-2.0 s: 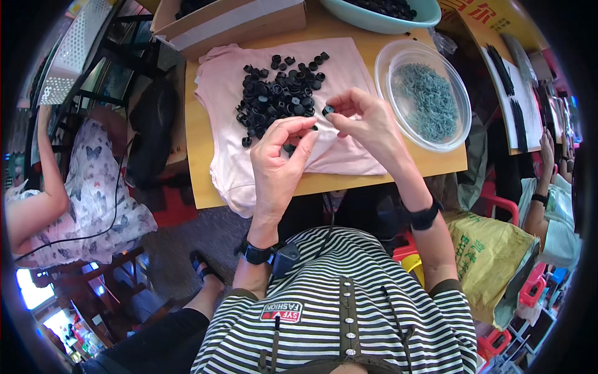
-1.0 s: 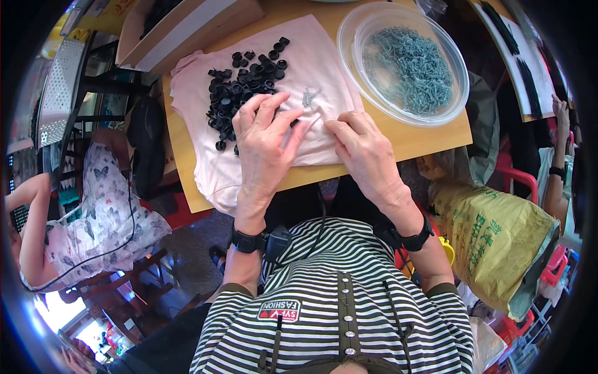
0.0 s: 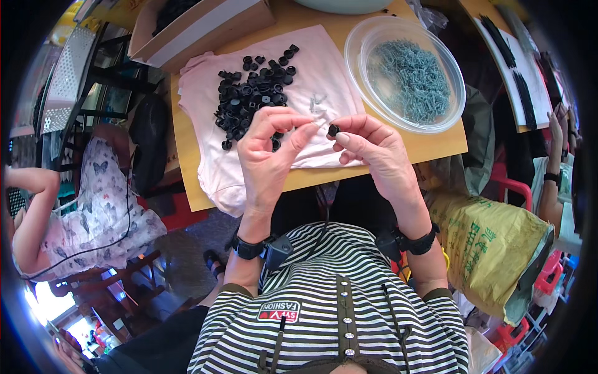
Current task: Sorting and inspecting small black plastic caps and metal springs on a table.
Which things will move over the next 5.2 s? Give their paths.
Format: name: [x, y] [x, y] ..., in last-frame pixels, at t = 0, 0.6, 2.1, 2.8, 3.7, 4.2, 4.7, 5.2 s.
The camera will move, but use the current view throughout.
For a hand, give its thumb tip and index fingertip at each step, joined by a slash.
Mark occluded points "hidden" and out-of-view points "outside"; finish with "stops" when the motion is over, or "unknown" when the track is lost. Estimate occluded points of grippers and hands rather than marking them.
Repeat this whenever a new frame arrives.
black plastic insert: [333, 131] [328, 137] [338, 133] [330, 132] [320, 135] [322, 137] [324, 130] [326, 130]
black plastic cap: hidden [300, 126] [313, 142] [303, 135] [312, 136] [315, 138] [319, 132] [321, 132]
small metal spring: [320, 122] [320, 138] [333, 132] [321, 135] hidden hidden hidden hidden
left hand: [312, 131]/[308, 122] [312, 147]/[307, 136] [312, 154]/[308, 130] [296, 147]/[297, 126] [305, 147]/[302, 123] [309, 149]/[310, 126] [316, 144]/[313, 124] [316, 146]/[312, 131]
right hand: [342, 137]/[335, 126] [342, 141]/[330, 134] [351, 136]/[338, 124] [336, 144]/[333, 129] [331, 149]/[333, 129] [330, 150]/[332, 132] [331, 133]/[330, 122] [331, 143]/[329, 121]

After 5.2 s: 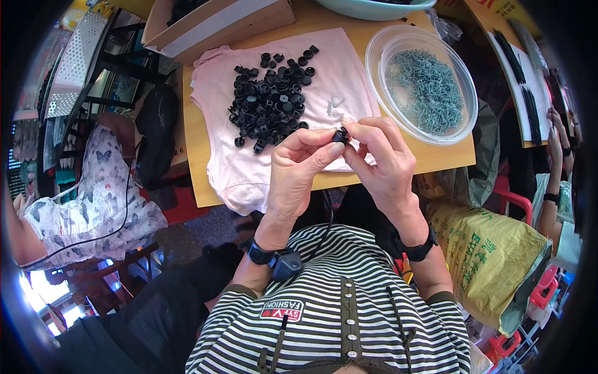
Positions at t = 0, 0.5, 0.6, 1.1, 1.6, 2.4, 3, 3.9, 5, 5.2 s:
black plastic insert: [344, 135] [334, 129] [322, 110] hidden hidden hidden hidden hidden hidden hidden
black plastic cap: [339, 137] [330, 130] [320, 110] hidden hidden hidden hidden hidden hidden hidden
left hand: [334, 150]/[331, 135] [327, 140]/[323, 130] [313, 131]/[306, 103] [240, 140]/[242, 129] [286, 147]/[289, 138] [328, 114]/[328, 105] [309, 115]/[307, 110] [250, 160]/[247, 153] [254, 146]/[247, 137] [274, 156]/[266, 140]
right hand: [348, 147]/[349, 126] [343, 137]/[341, 122] [331, 125]/[329, 102] [366, 16]/[373, 9] [324, 75]/[317, 65] [352, 134]/[353, 126] [351, 133]/[354, 128] [306, 153]/[305, 146] [303, 150]/[302, 139] [294, 155]/[288, 146]

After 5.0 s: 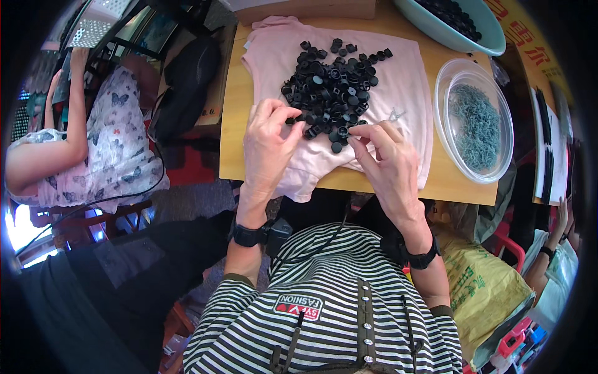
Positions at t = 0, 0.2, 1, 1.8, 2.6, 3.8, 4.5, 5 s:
black plastic insert: hidden [341, 135] [402, 152] [429, 148] [415, 153] [418, 156] [401, 150] [403, 147]
black plastic cap: hidden [331, 133] [370, 132] hidden hidden [391, 151] [376, 142] [392, 145]
small metal spring: hidden hidden hidden [424, 151] [410, 151] [412, 154] [397, 143] hidden
left hand: [301, 126]/[297, 115] [327, 143]/[326, 125] [382, 132]/[380, 126] [413, 157]/[417, 139] [395, 159]/[401, 136] [385, 165]/[392, 139] [365, 152]/[368, 125] [380, 157]/[390, 134]
right hand: [355, 145]/[358, 134] [353, 149]/[346, 137] [404, 162]/[407, 152] [440, 159]/[428, 141] [424, 163]/[414, 148] [422, 167]/[421, 146] [399, 166]/[412, 141] [406, 161]/[416, 144]

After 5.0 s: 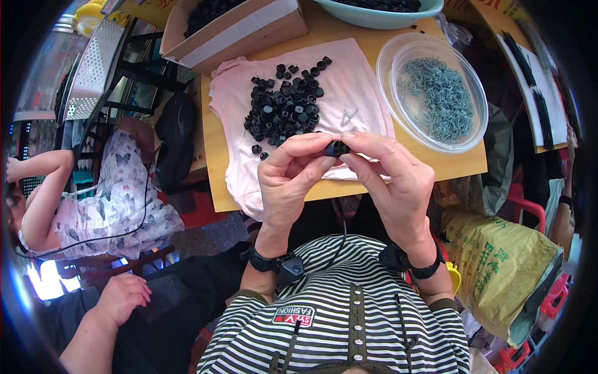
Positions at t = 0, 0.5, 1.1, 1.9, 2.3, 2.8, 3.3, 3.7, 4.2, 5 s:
black plastic insert: [342, 148] [345, 151] [350, 144] [349, 51] hidden hidden hidden hidden hidden hidden
black plastic cap: [333, 149] [339, 151] [346, 146] [346, 51] hidden hidden hidden hidden hidden hidden
left hand: [327, 163]/[327, 140] [331, 163]/[333, 145] [339, 160]/[338, 143] [291, 123]/[302, 113] [266, 135]/[277, 130] [306, 129]/[310, 125] [345, 121]/[345, 113] [354, 119]/[351, 115] [344, 135]/[344, 127] [344, 153]/[348, 141]
right hand: [350, 159]/[351, 141] [358, 162]/[353, 142] [355, 156]/[355, 134] [355, 64]/[359, 45] [313, 55]/[319, 47] [316, 71]/[315, 69] [345, 88]/[350, 80] [364, 152]/[366, 143] [372, 154]/[369, 140] [377, 138]/[360, 127]

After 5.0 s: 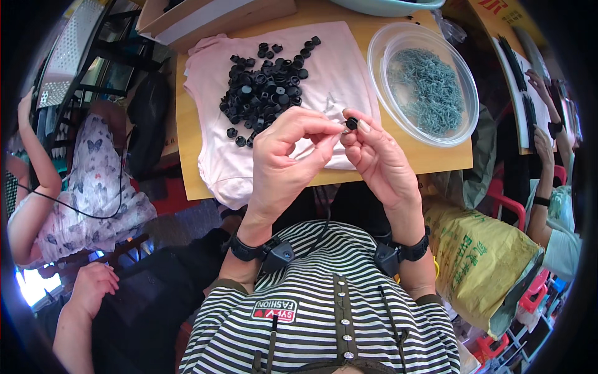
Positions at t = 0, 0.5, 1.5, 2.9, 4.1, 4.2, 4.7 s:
black plastic insert: [351, 122] [341, 127] [340, 140] [363, 122] [339, 131] stops
small metal spring: [343, 126] [334, 126] [336, 134] [359, 122] hidden hidden hidden
left hand: [329, 140]/[335, 128] [326, 138]/[332, 127] [331, 143]/[328, 131] [323, 137]/[321, 110] [316, 141]/[313, 115] [320, 142]/[318, 117] [322, 144]/[323, 118]
right hand: [365, 126]/[347, 113] [353, 129]/[339, 117] [347, 145]/[340, 134] [377, 127]/[362, 111] [338, 145]/[347, 124] [338, 143]/[348, 122] [348, 143]/[349, 124]

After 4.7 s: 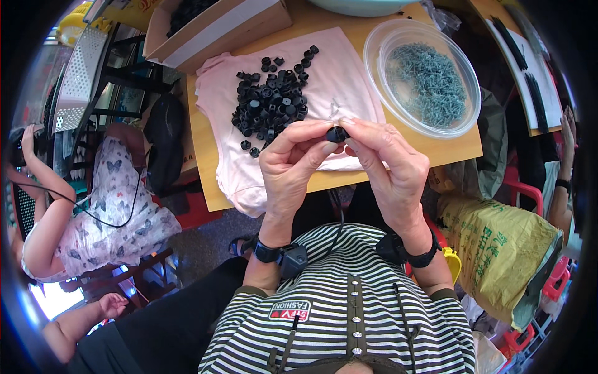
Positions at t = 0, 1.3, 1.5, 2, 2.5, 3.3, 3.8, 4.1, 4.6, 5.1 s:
black plastic insert: [342, 134] [332, 95] hidden hidden hidden hidden hidden hidden hidden hidden
black plastic cap: [335, 135] [329, 96] hidden hidden hidden hidden hidden hidden hidden hidden
black plastic insert: hidden hidden hidden hidden [283, 59] [332, 124] [355, 128] [354, 125] [348, 132] [345, 148]
small metal spring: hidden hidden hidden hidden hidden hidden hidden hidden [340, 131] [341, 146]
left hand: [328, 148]/[326, 124] [321, 117]/[318, 103] [245, 109]/[253, 97] [261, 118]/[266, 111] [266, 122]/[273, 116] [292, 131]/[295, 127] [332, 119]/[327, 114] [330, 121]/[327, 115] [332, 142]/[331, 134] [331, 157]/[334, 145]
right hand: [352, 145]/[350, 127] [341, 103]/[337, 88] outside [276, 61]/[269, 61] [288, 65]/[279, 59] [333, 135]/[329, 122] [358, 135]/[359, 124] [358, 135]/[355, 120] [360, 137]/[349, 127] [353, 151]/[344, 141]

